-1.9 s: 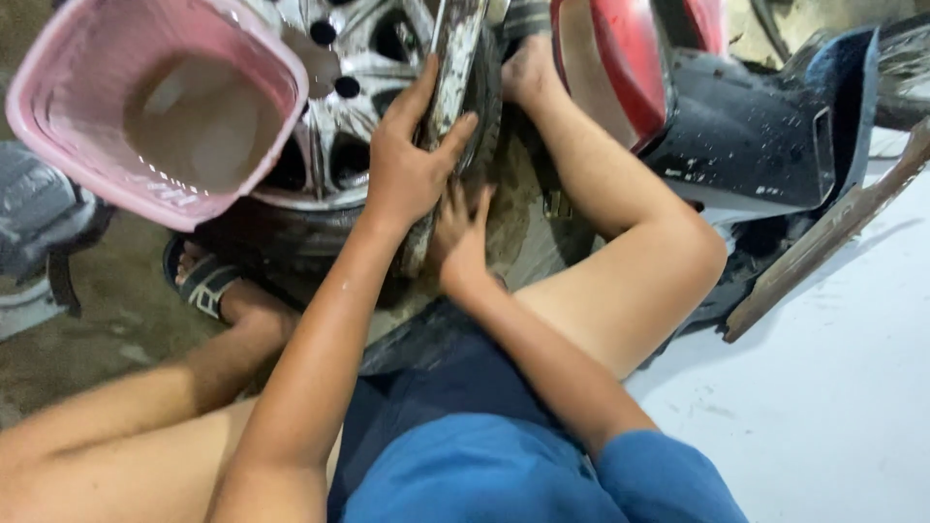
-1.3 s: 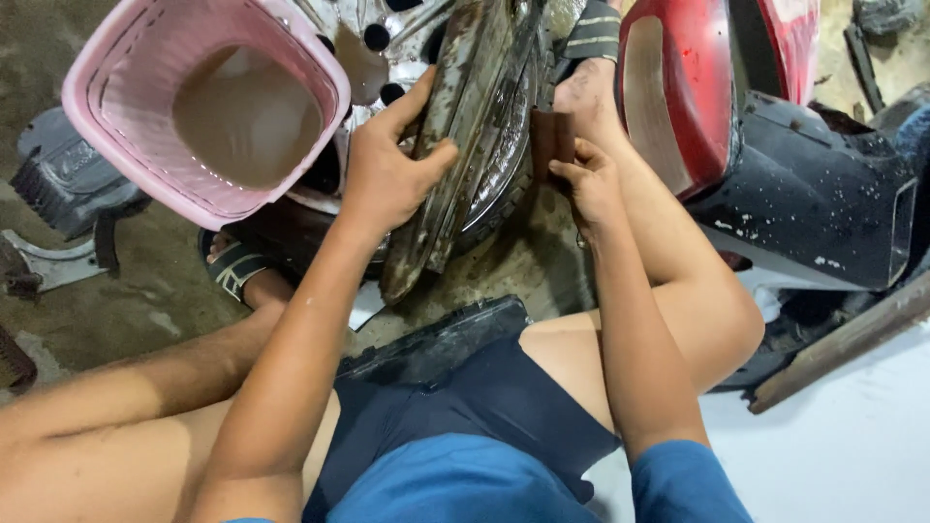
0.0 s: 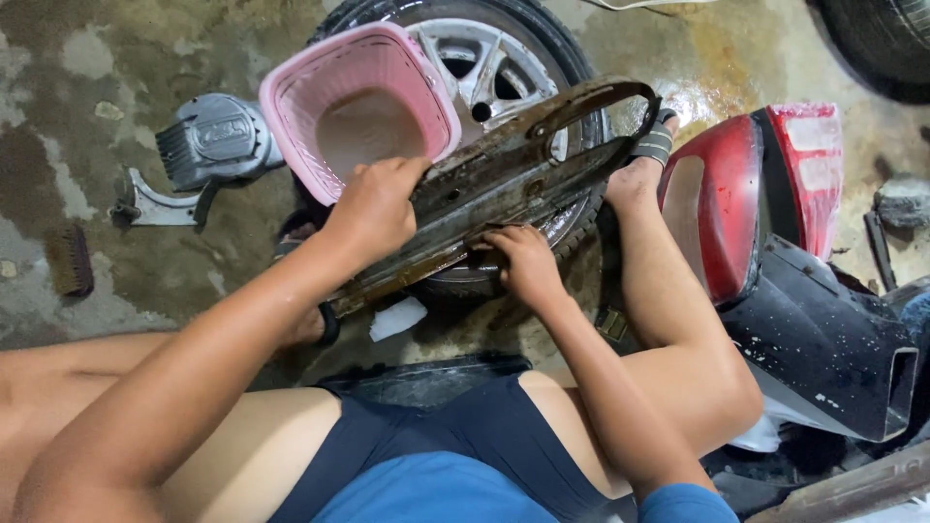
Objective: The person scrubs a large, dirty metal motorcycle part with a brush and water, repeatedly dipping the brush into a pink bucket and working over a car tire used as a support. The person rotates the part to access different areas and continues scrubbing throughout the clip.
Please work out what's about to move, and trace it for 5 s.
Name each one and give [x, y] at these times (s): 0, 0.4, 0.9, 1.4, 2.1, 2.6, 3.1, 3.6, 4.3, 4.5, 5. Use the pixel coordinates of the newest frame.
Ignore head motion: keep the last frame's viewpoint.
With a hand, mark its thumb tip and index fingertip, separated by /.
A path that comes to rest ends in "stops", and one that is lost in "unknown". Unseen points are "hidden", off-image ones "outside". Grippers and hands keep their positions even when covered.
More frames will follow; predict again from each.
long rusty metal chain guard: [487, 196] [487, 203] [490, 198] [494, 197] [496, 195] [499, 191] stops
small brown sandpaper piece: [494, 232] [494, 241] [483, 254] [477, 258] [476, 255] [482, 251] [501, 239] [468, 255] [485, 248] [511, 238] [491, 248]
left hand: [400, 199]/[428, 164] [421, 194]/[435, 160] [414, 194]/[435, 165] [414, 199]/[435, 164] [422, 208]/[433, 160] [422, 204]/[432, 153] [424, 205]/[433, 153] [422, 204]/[432, 155] [426, 209]/[433, 150] [425, 207]/[433, 158] [401, 205]/[434, 163]
right hand: [504, 274]/[486, 238] [486, 275]/[485, 251] [473, 278]/[474, 262] [460, 277]/[472, 265] [457, 274]/[470, 270] [465, 267]/[474, 266] [486, 250]/[497, 251] [447, 272]/[460, 270] [462, 271]/[475, 261] [502, 256]/[507, 246] [474, 261]/[488, 260]

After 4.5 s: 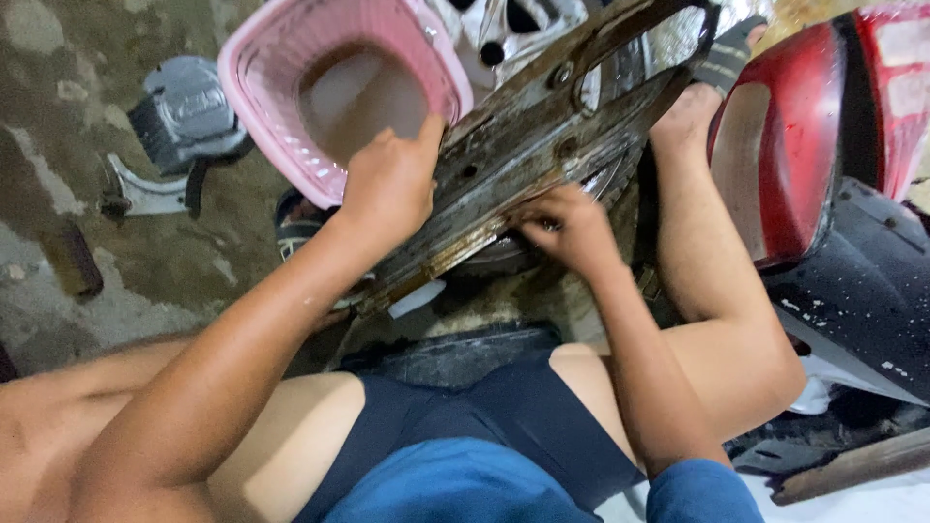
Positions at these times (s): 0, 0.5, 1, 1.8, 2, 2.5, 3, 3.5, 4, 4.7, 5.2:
small brown sandpaper piece: [530, 205] [507, 220] [495, 226] [519, 215] [498, 231] [516, 217] [509, 222] [505, 217] [501, 219] [494, 218] [509, 214]
left hand: [427, 183]/[432, 121] [399, 180]/[434, 127] [403, 181]/[432, 132] [398, 182]/[432, 136] [403, 186]/[431, 135] [409, 181]/[430, 134] [408, 183]/[435, 129] [401, 180]/[438, 108] [399, 175]/[437, 117] [407, 169]/[434, 107] [404, 171]/[436, 97]
right hand: [520, 226]/[526, 214] [488, 236]/[505, 234] [479, 244]/[495, 247] [507, 226]/[525, 231] [482, 247]/[501, 251] [501, 227]/[515, 232] [489, 232]/[515, 240] [491, 228]/[516, 236] [489, 229]/[499, 235] [482, 232]/[493, 238] [495, 229]/[504, 230]

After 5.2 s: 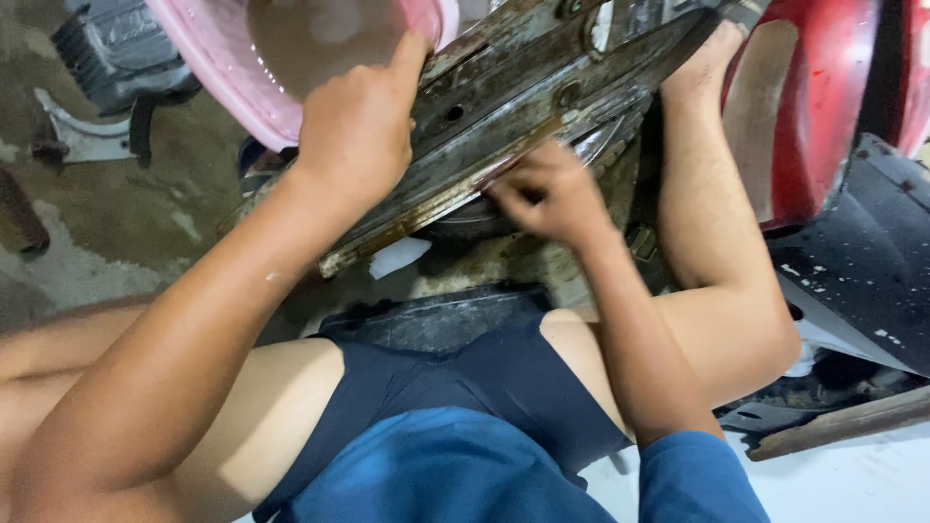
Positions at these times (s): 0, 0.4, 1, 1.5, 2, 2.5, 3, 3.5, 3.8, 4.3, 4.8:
long rusty metal chain guard: [509, 106] [497, 110] [501, 106] [498, 102] [498, 107] [497, 103] [505, 108] [504, 109] [502, 108] [491, 111] [486, 111]
small brown sandpaper piece: [506, 170] [519, 156] [474, 182] [521, 149] [472, 185] [507, 159] [499, 173] [491, 175] [495, 171] [504, 163] [472, 185]
left hand: [384, 118]/[421, 24] [367, 124]/[414, 26] [371, 124]/[411, 48] [370, 120]/[414, 17] [375, 124]/[413, 42] [372, 125]/[412, 54] outside [533, 5]/[490, 65] [455, 101]/[433, 21] [375, 111]/[408, 49] [383, 115]/[410, 46]
right hand: [490, 186]/[500, 188] [505, 166]/[520, 177] [462, 201]/[478, 205] [508, 163]/[522, 173] [455, 202]/[477, 209] [489, 177]/[504, 183] [480, 196]/[484, 187] [482, 208]/[479, 199] [490, 203]/[484, 188] [499, 189]/[497, 179] [458, 214]/[469, 209]

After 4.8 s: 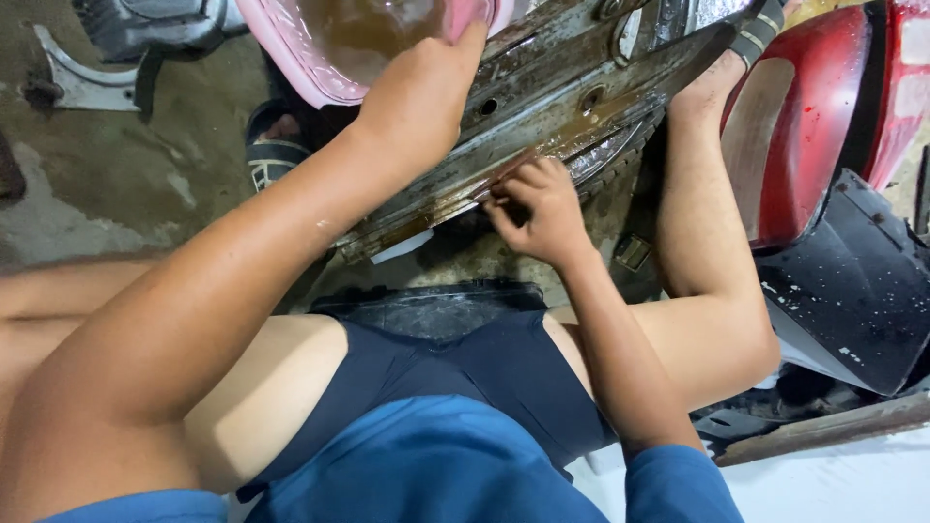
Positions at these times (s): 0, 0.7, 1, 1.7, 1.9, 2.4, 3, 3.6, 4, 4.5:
small brown sandpaper piece: [506, 176] [507, 175] [504, 177] [499, 181] [558, 151] [498, 183] [525, 163] [502, 176] [469, 194] [455, 206]
left hand: [435, 96]/[473, 34] [431, 97]/[474, 42] [428, 100]/[469, 55] [432, 102]/[480, 24] [431, 96]/[478, 22] [434, 101]/[481, 24] [432, 100]/[481, 17] [428, 101]/[476, 29] [430, 101]/[470, 19] [428, 102]/[476, 24]
right hand: [489, 202]/[499, 198] [485, 202]/[501, 200] [484, 201]/[494, 200] [482, 196]/[506, 207] [543, 158]/[559, 175] [477, 210]/[481, 205] [505, 180]/[512, 179] [476, 195]/[483, 192] [463, 233]/[455, 212] [435, 244]/[431, 219]

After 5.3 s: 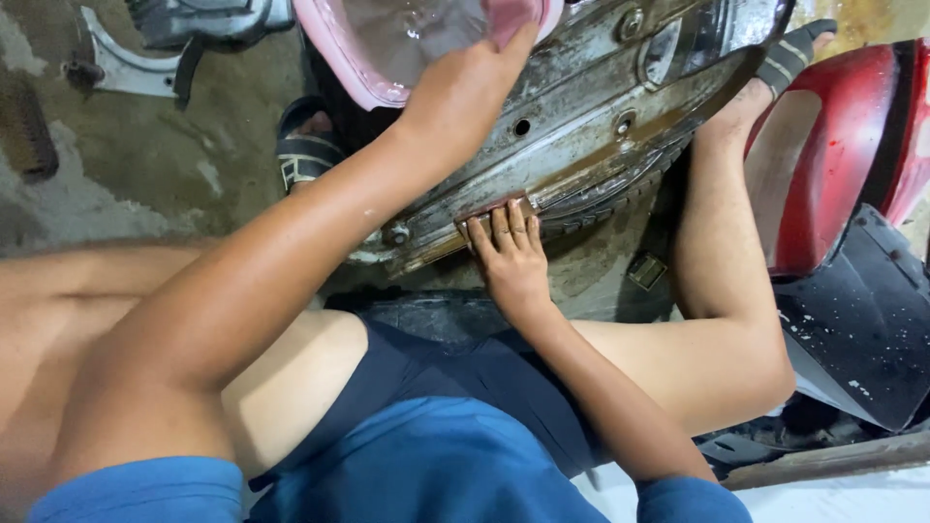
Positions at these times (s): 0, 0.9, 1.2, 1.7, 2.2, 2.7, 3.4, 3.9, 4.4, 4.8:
long rusty metal chain guard: [567, 128] [591, 127] [589, 113] [588, 99] [586, 106] [586, 107] [588, 104] [581, 101] stops
small brown sandpaper piece: [493, 209] [500, 206] [495, 189] [494, 185] [507, 194] [505, 203] [500, 213] [524, 203] [486, 217] [477, 217]
left hand: [468, 86]/[529, 19] [513, 107]/[573, 69] [502, 94]/[558, 43] [495, 93]/[528, 47] [497, 97]/[532, 48] [498, 93]/[528, 46] [498, 89]/[530, 45] [487, 88]/[522, 53] stops
right hand: [486, 244]/[474, 221] [476, 243]/[474, 219] [473, 228]/[468, 201] [472, 236]/[464, 199] [487, 233]/[477, 206] [503, 228]/[500, 212] [505, 241]/[492, 214] [539, 243]/[520, 194] [486, 248]/[477, 205] [479, 239]/[473, 207]

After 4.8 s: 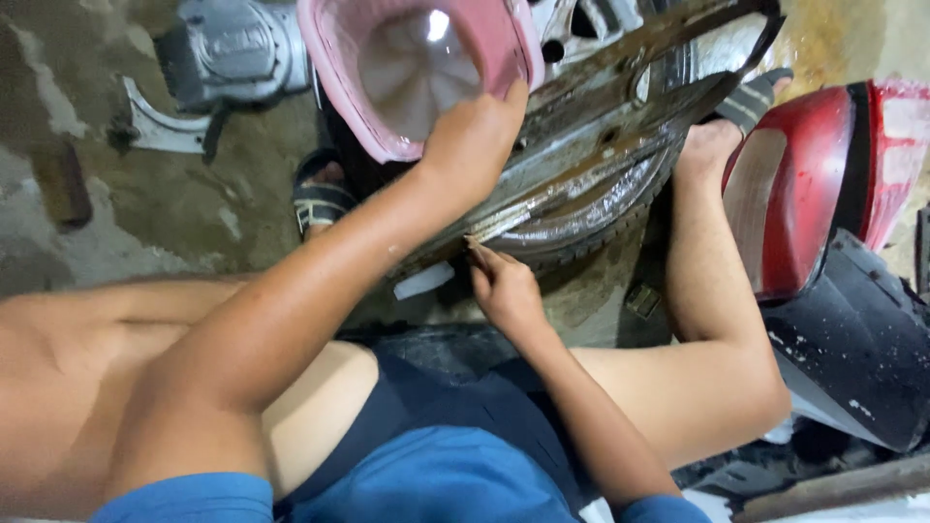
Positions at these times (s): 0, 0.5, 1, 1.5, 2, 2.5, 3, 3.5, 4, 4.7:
small brown sandpaper piece: [474, 248] [473, 246] [472, 237] [478, 248] [473, 238] [473, 241] [478, 244] [506, 223] [493, 235] [510, 223]
right hand: [477, 269]/[470, 239] [468, 259]/[469, 271] [472, 247]/[469, 256] [470, 259]/[473, 250] [469, 256]/[468, 241] [470, 255]/[470, 238] [468, 258]/[468, 245] [503, 237]/[504, 242] [486, 245]/[483, 255] [506, 233]/[504, 248]

